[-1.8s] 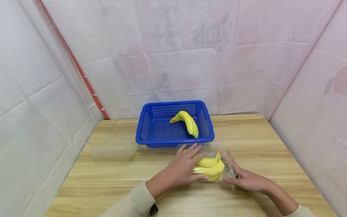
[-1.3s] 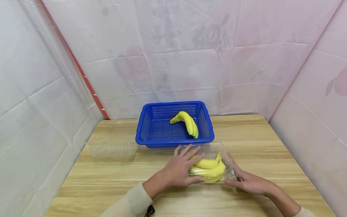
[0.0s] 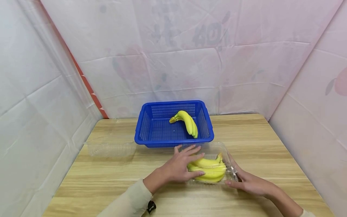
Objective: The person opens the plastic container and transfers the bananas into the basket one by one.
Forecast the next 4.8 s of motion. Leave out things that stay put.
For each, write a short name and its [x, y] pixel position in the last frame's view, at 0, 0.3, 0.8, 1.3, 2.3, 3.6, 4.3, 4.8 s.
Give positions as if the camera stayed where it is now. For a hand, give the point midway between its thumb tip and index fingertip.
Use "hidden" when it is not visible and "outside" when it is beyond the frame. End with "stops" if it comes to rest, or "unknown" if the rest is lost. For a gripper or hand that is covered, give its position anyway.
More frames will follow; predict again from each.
clear plastic clamshell container: [208, 164] [209, 164] [209, 165] [212, 165] [214, 168] [220, 168] [227, 166] [228, 165]
bunch of yellow bananas: [208, 169] [208, 169] [208, 169] [208, 169] [211, 174] [217, 175] [224, 174] [225, 176]
left hand: [209, 165] [208, 163] [208, 167] [210, 168] [199, 151] [196, 151] [201, 152] [204, 154]
right hand: [232, 166] [232, 166] [232, 166] [235, 168] [240, 169] [247, 170] [254, 170] [254, 172]

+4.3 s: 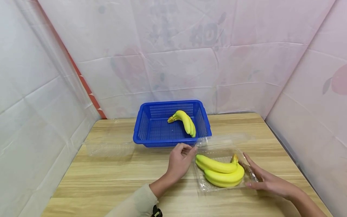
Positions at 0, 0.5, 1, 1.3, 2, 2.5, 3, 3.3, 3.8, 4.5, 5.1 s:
clear plastic clamshell container: [225, 165] [226, 163] [224, 164] [221, 163] [219, 163] stops
bunch of yellow bananas: [222, 172] [223, 173] [221, 174] [218, 175] [218, 177] [219, 177] [220, 177] [220, 177] [221, 176] [220, 168] [210, 174]
left hand: [199, 150] [201, 153] [208, 151] [206, 147] [218, 171] [220, 180] [219, 181] [219, 181] [219, 178] [218, 172] [204, 176]

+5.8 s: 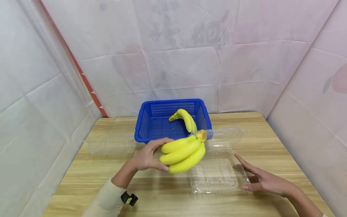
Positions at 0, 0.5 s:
bunch of yellow bananas: [183, 154] [169, 129]
left hand: [178, 158] [167, 137]

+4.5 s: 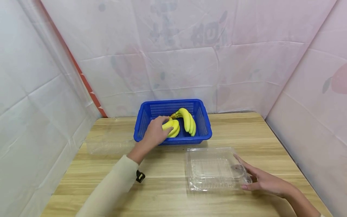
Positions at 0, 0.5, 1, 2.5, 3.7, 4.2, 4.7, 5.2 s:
clear plastic clamshell container: [216, 169] [216, 170] [217, 170] [219, 169] [237, 166] [243, 162] [244, 159] [242, 155]
left hand: [175, 125] [189, 158] [194, 160] [199, 157] [215, 148] [221, 141] [222, 136] [222, 137]
right hand: [244, 171] [244, 171] [244, 171] [246, 171] [266, 171] [273, 170] stops

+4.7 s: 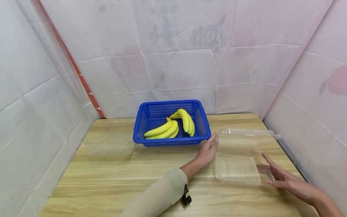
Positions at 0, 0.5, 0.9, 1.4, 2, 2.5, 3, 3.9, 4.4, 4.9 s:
clear plastic clamshell container: [242, 158] [240, 155] [240, 154] [239, 154] [236, 150] [232, 144] [230, 141] [230, 139] stops
left hand: [221, 136] [221, 137] [220, 140] [219, 144] [218, 148] [215, 145] [214, 143] [212, 142] stops
right hand: [272, 168] [272, 168] [271, 167] [271, 166] [270, 162] [265, 154] [260, 150] [260, 149] [261, 147] [264, 151]

